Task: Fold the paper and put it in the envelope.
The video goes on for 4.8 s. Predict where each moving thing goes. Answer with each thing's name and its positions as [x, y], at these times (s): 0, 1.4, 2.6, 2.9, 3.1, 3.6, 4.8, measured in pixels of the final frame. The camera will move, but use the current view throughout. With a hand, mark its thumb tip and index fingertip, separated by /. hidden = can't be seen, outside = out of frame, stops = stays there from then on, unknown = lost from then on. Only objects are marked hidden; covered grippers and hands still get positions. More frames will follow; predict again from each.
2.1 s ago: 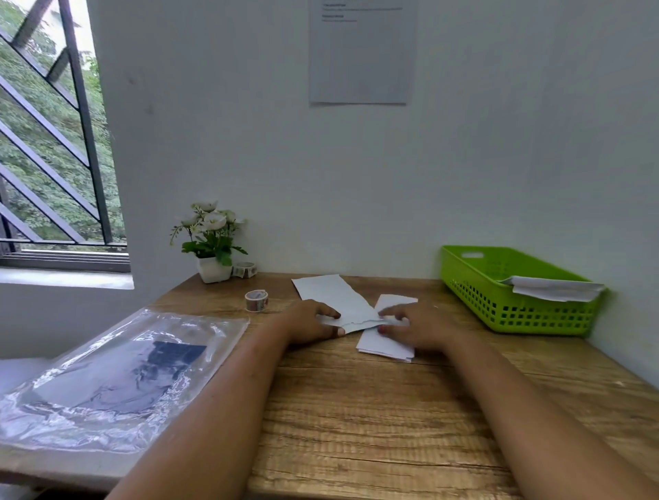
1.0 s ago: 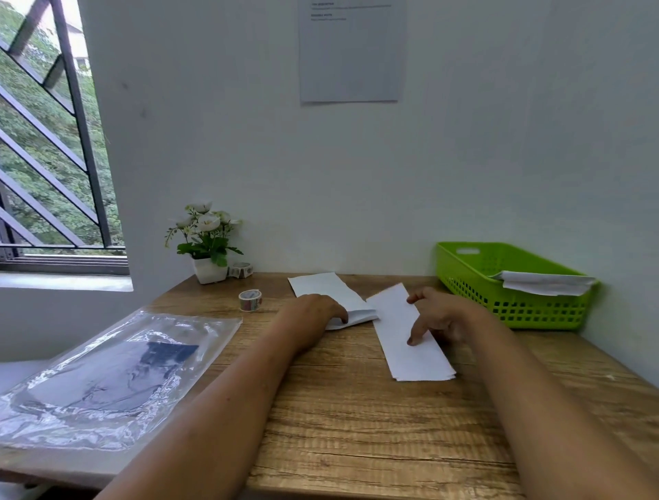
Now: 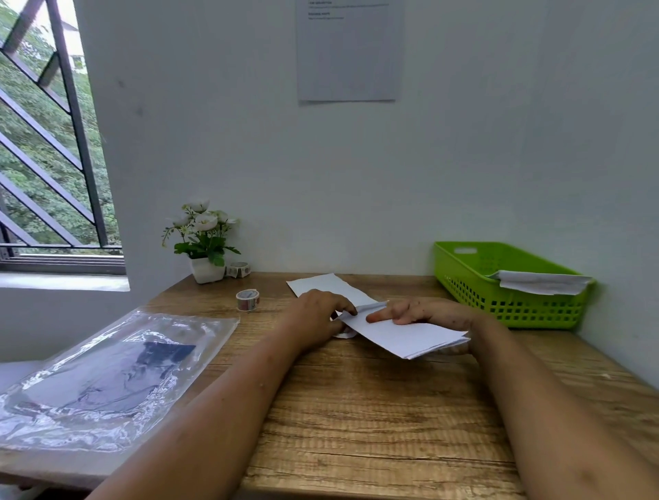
white envelope: [332, 292] [331, 287] [365, 301] [365, 298] [365, 303] [365, 304] [369, 287]
folded white paper: [402, 331] [370, 316] hidden hidden hidden hidden hidden
left hand: [348, 321]/[357, 309] [340, 300]/[355, 303] [356, 306]/[369, 310] [347, 316]/[360, 312] [354, 334]/[354, 323] [353, 321]/[349, 327] [353, 287]/[361, 282]
right hand: [391, 323]/[371, 318] [391, 320]/[385, 316] [372, 311]/[377, 301] [365, 341]/[367, 323] [367, 343]/[369, 334] [367, 325]/[370, 324] [388, 275]/[383, 274]

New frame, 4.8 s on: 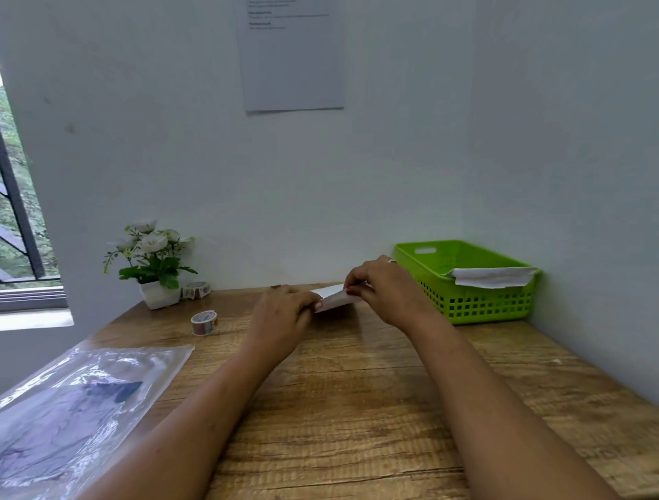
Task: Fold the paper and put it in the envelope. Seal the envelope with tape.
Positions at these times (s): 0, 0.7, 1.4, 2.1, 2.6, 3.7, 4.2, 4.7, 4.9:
white envelope: [329, 297] [344, 277] [346, 315] [350, 322] [330, 329] [347, 321] stops
patterned tape roll: [204, 323] [204, 323] [204, 323] [204, 323] [204, 323] [274, 295] [338, 313] [339, 301] [337, 297]
left hand: [313, 299]/[321, 292] [265, 270]/[272, 270] [338, 329]/[336, 310] [332, 331]/[332, 312] [304, 308]/[306, 297] [278, 303]/[273, 296] [323, 326]/[339, 314] [335, 310]/[342, 294] [332, 308]/[338, 297]
right hand: [347, 283]/[342, 283] [382, 260]/[403, 252] [343, 325]/[346, 310] [349, 322]/[355, 309] [360, 311]/[360, 296] [291, 301]/[284, 296] [348, 312]/[337, 305] [344, 309]/[339, 288] [339, 307]/[338, 287]

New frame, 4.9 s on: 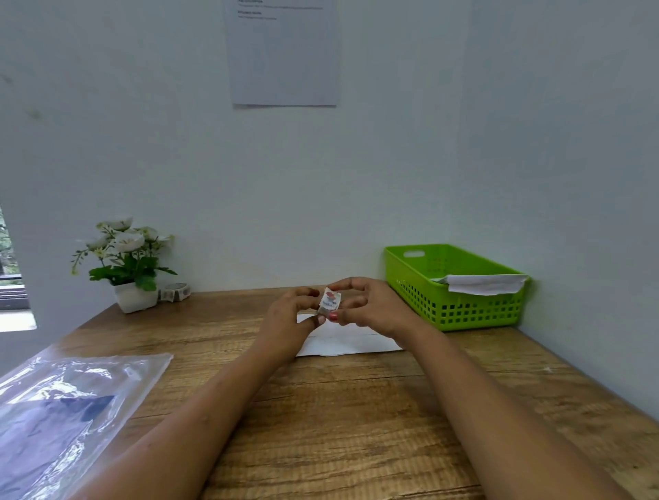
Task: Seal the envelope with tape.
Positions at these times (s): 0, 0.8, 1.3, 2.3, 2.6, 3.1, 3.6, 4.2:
white envelope: [352, 336] [352, 336] [352, 336] [352, 336] [309, 349] [294, 366] [296, 365] [300, 362]
patterned tape roll: [328, 303] [325, 305] [324, 307] [240, 320] [217, 324] stops
small piece of patterned tape: hidden hidden [335, 300] [365, 329] [358, 325] [374, 329] [370, 327] [370, 333]
left hand: [322, 313]/[329, 302] [318, 313]/[328, 304] [318, 308]/[325, 297] [247, 314]/[253, 297] [342, 338]/[343, 320] [364, 350]/[344, 343] [366, 351]/[357, 323] [366, 351]/[358, 326]
right hand: [331, 314]/[329, 292] [331, 299]/[331, 295] [341, 292]/[337, 292] [377, 321]/[358, 328] [367, 321]/[352, 317] [370, 317]/[367, 322] [364, 314]/[360, 320] [362, 324]/[359, 327]

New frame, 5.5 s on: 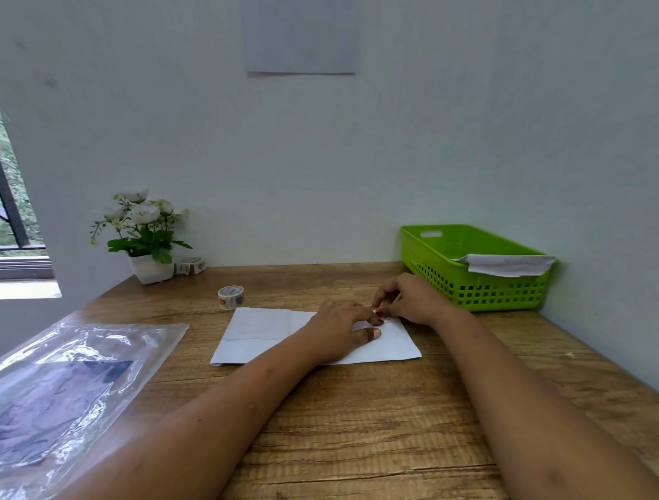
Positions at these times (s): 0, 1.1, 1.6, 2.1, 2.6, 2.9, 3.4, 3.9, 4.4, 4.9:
small piece of patterned tape: [380, 314] [385, 316] [383, 317] [383, 318] [381, 316] [381, 319] [382, 314] [382, 316] [381, 314] [366, 307]
left hand: [379, 327]/[380, 319] [380, 331]/[375, 308] [379, 331]/[377, 308] [379, 331]/[377, 310] [379, 330]/[373, 307] [378, 331]/[371, 307] [378, 330]/[371, 306] [377, 330]/[370, 306] [378, 329]/[369, 306] [350, 317]/[339, 293]
right hand: [378, 312]/[374, 309] [384, 316]/[389, 304] [386, 320]/[390, 306] [379, 321]/[389, 306] [372, 310]/[395, 301] [377, 318]/[396, 303] [375, 305]/[397, 297] [376, 308]/[398, 300] [373, 312]/[399, 301] [402, 296]/[407, 300]

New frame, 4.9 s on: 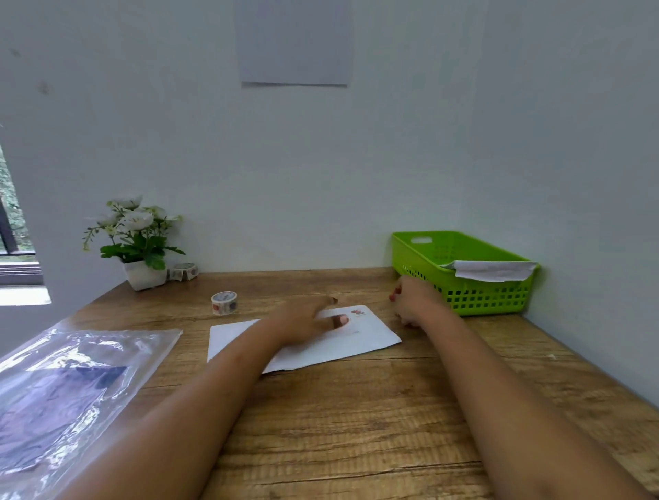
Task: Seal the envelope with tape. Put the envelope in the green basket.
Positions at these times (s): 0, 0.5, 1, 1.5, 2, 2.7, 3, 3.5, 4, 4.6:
white envelope: [304, 338] [313, 336] [327, 323] [327, 323] [327, 323] [327, 323] [327, 323] [328, 318] [341, 258] [358, 212]
patterned tape roll: [224, 303] [224, 303] [228, 304] [221, 303] [211, 296] [180, 285] stops
small piece of patterned tape: [357, 312] [356, 301] [375, 295] [375, 295] [375, 295] [375, 295] [372, 290] [367, 280] [333, 216] hidden
left hand: [341, 322]/[330, 298] [324, 329]/[304, 309] [237, 294]/[231, 286] [210, 312]/[210, 297] [175, 299]/[174, 290] [178, 293]/[173, 287] [268, 299]/[257, 294] [288, 316]/[286, 295] [309, 265]/[308, 251] [348, 234]/[357, 235]
right hand: [392, 301]/[397, 305] [371, 322]/[371, 311] [389, 292]/[392, 283] [268, 307]/[261, 295] [212, 295]/[212, 298] [248, 269]/[237, 256] [353, 275]/[354, 275] [387, 284]/[394, 278] [344, 268]/[352, 254] [376, 241]/[377, 240]

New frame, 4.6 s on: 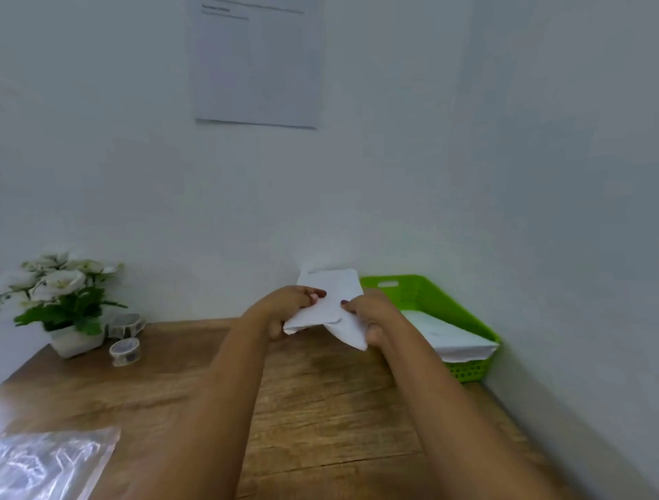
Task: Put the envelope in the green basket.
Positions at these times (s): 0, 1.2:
white envelope: [327, 297] [445, 303]
left hand: [316, 298]/[326, 296] [409, 319]/[407, 319]
right hand: [346, 305]/[346, 299] [440, 309]/[449, 314]

